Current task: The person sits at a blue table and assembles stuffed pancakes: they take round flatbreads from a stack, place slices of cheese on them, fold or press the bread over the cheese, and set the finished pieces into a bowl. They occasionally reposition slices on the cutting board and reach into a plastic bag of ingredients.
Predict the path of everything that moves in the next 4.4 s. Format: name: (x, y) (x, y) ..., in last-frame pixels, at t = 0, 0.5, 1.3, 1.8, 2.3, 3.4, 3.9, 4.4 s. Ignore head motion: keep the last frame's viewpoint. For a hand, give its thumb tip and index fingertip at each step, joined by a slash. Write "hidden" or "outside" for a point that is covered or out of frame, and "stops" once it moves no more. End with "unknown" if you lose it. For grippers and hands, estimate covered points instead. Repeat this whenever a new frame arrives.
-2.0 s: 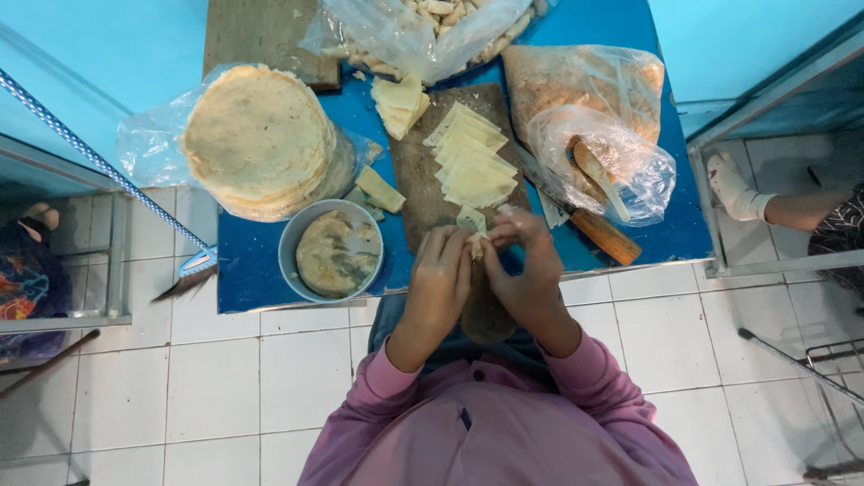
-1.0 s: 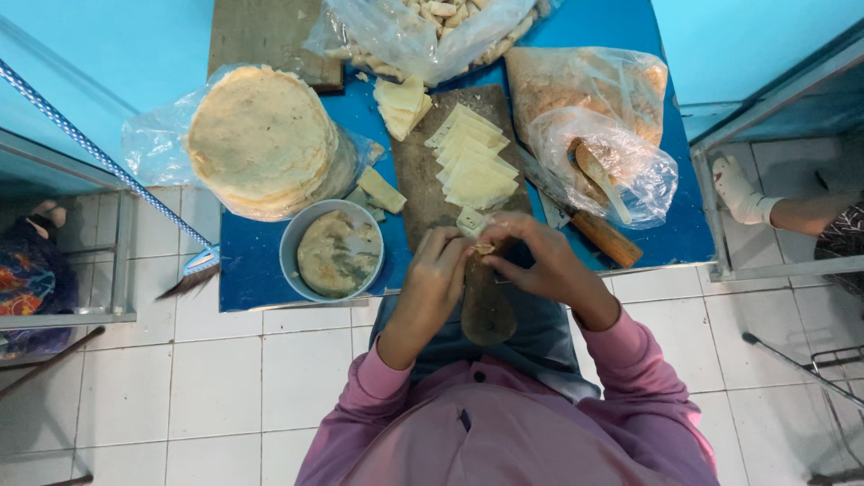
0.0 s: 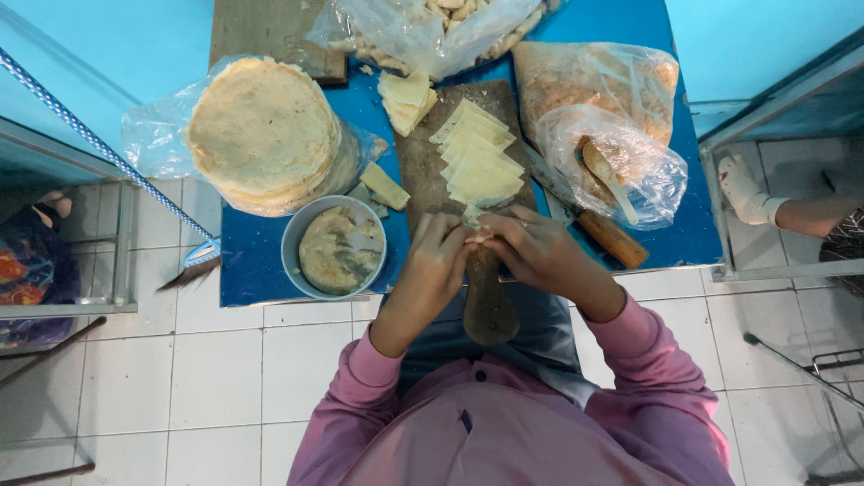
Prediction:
white plastic spoon: (610, 182) (610, 182) (610, 182) (610, 182) (610, 182) (609, 167) (612, 160) (627, 166)
triangular pastry wrapper: (475, 227) (472, 223) (467, 216) (462, 195) (484, 227) hidden hidden hidden
triangular pastry wrapper: (487, 182) (487, 182) (487, 182) (487, 182) (487, 182) (487, 182) (478, 211) (472, 223)
left hand: (471, 247)/(471, 235) (468, 235)/(469, 222) (459, 229)/(463, 218) (447, 200)/(446, 177) (488, 235)/(459, 182) (455, 179)/(447, 168) (444, 199)/(439, 193) (438, 223)/(426, 208)
right hand: (487, 246)/(487, 220) (491, 230)/(469, 197) (479, 222)/(466, 189) (481, 210)/(471, 168) (499, 241)/(481, 182) (620, 188)/(638, 160) (629, 167)/(647, 149) (649, 170)/(676, 163)

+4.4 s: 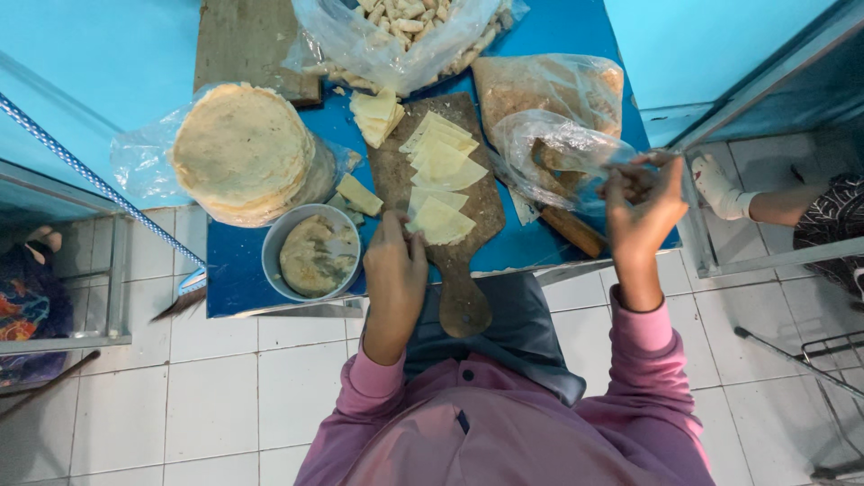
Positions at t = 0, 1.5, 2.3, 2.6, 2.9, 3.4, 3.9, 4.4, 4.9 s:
white plastic spoon: (594, 167) (507, 218) (591, 185) stops
left hand: (419, 232)/(407, 219) (432, 239)/(425, 227) (437, 241)/(436, 229) (441, 245)/(441, 234) (441, 244)/(439, 228) (445, 253)/(445, 238) (439, 242)/(443, 232) (443, 241)/(442, 229) (439, 234)/(441, 226)
right hand: (616, 170)/(639, 161) (537, 222)/(564, 218) (474, 237)/(485, 218) (472, 233)/(490, 191) (454, 243)/(473, 210) (463, 255)/(453, 228) (462, 238)/(456, 205) (457, 234)/(451, 217) (458, 225)/(438, 194)

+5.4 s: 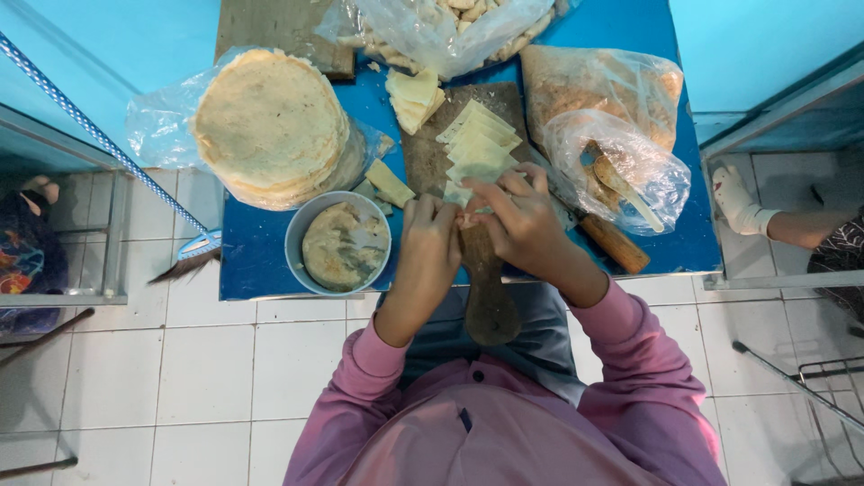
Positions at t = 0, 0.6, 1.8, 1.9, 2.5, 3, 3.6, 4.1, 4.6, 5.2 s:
white plastic spoon: (628, 193) (628, 193) hidden hidden (627, 186) (626, 161) (637, 174) (539, 224) (509, 244) (629, 200)
triangular pastry wrapper: (462, 211) (455, 206) (496, 72) outside hidden hidden hidden hidden hidden hidden
triangular pastry wrapper: (459, 192) (459, 192) (459, 192) (459, 192) (473, 199) (496, 214) (481, 229) (474, 232) (476, 234) (481, 234)
left hand: (453, 224)/(459, 214) (450, 216)/(451, 203) (469, 230)/(442, 194) (460, 220)/(438, 195) (455, 206)/(449, 189) (473, 203)/(469, 189) (454, 232)/(446, 201) (450, 237)/(444, 209) (448, 234)/(443, 205) (450, 242)/(459, 225)
right hand: (478, 211)/(465, 183) (468, 210)/(461, 182) (585, 115)/(578, 38) (580, 108)/(599, 44) (631, 202)/(650, 183) (633, 167)/(650, 151) (647, 177)/(670, 168) (567, 223)/(588, 213) (529, 260)/(542, 264) (627, 213)/(656, 199)

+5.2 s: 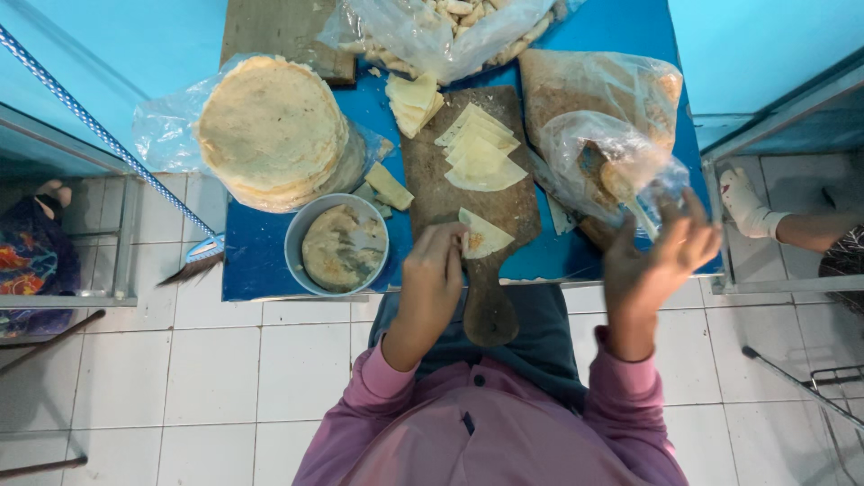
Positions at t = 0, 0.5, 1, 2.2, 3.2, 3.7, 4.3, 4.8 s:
white plastic spoon: (630, 203) (631, 200) (631, 200) (631, 200) (631, 200) (631, 200) (631, 200) (621, 186)
triangular pastry wrapper: (481, 236) (479, 235) (474, 229) (471, 227) (468, 222) (453, 208) (488, 210) hidden
left hand: (451, 245)/(461, 228) (467, 243)/(468, 231) (467, 246)/(468, 232) (462, 242)/(466, 232) (458, 235)/(461, 222) (454, 229)/(452, 220) (443, 207)/(449, 190) (461, 149)/(430, 113)
right hand: (629, 215)/(658, 201) (510, 239)/(525, 201) (480, 247)/(498, 214) (486, 239)/(477, 199) (483, 223)/(464, 191) (469, 228)/(453, 197) (487, 219)/(481, 155) (578, 130)/(590, 94)

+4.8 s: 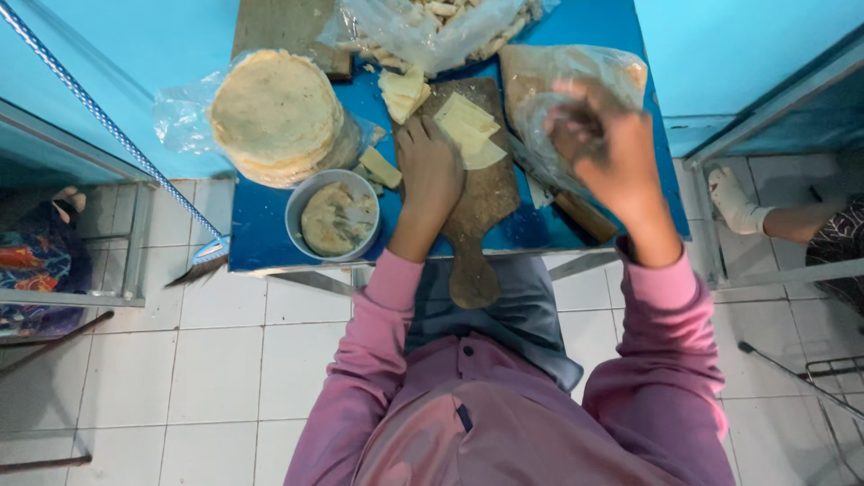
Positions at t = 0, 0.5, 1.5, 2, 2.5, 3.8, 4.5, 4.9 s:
white plastic spoon: (601, 173) (597, 167) (600, 157) (599, 192) (503, 221) (610, 191) stops
triangular pastry wrapper: (483, 155) (483, 155) (470, 210) (472, 221) (469, 226) (472, 226) (467, 222) (459, 215)
fanned pile of pastry wrappers: (464, 123) (472, 122) (456, 178) stops
left hand: (454, 148)/(424, 114) (454, 125)/(441, 99) (434, 217)/(421, 195) (441, 230)/(432, 209) (443, 238)/(434, 214) (453, 238)/(455, 226) (460, 244)/(463, 227) (459, 242)/(460, 225)
right hand: (558, 121)/(566, 87) (600, 190)/(613, 167) (616, 153)/(634, 147) (620, 195)/(647, 188) (522, 225)/(546, 219) (491, 240)/(509, 206) (494, 235)/(523, 188) (467, 240)/(483, 204)

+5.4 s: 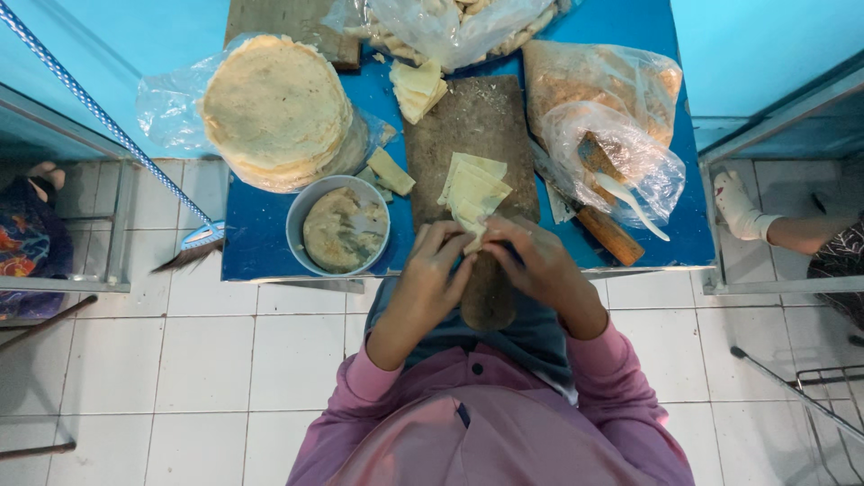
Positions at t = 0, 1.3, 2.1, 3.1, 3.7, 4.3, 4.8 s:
white plastic spoon: (630, 201) (630, 201) (630, 201) (630, 201) (630, 201) (621, 191) (614, 184)
triangular pastry wrapper: (474, 234) (474, 235) (472, 231) (456, 215) (479, 234) hidden hidden
left hand: (468, 259)/(471, 237) (468, 254)/(469, 238) (457, 242)/(463, 230) (440, 216)/(437, 195) (495, 248)/(457, 192) (456, 206)/(438, 185) (459, 203)/(446, 205)
right hand: (484, 248)/(491, 220) (488, 251)/(486, 224) (475, 245)/(470, 216) (464, 219)/(458, 180) (494, 246)/(479, 186) (595, 173)/(610, 152) (614, 193)/(627, 171)

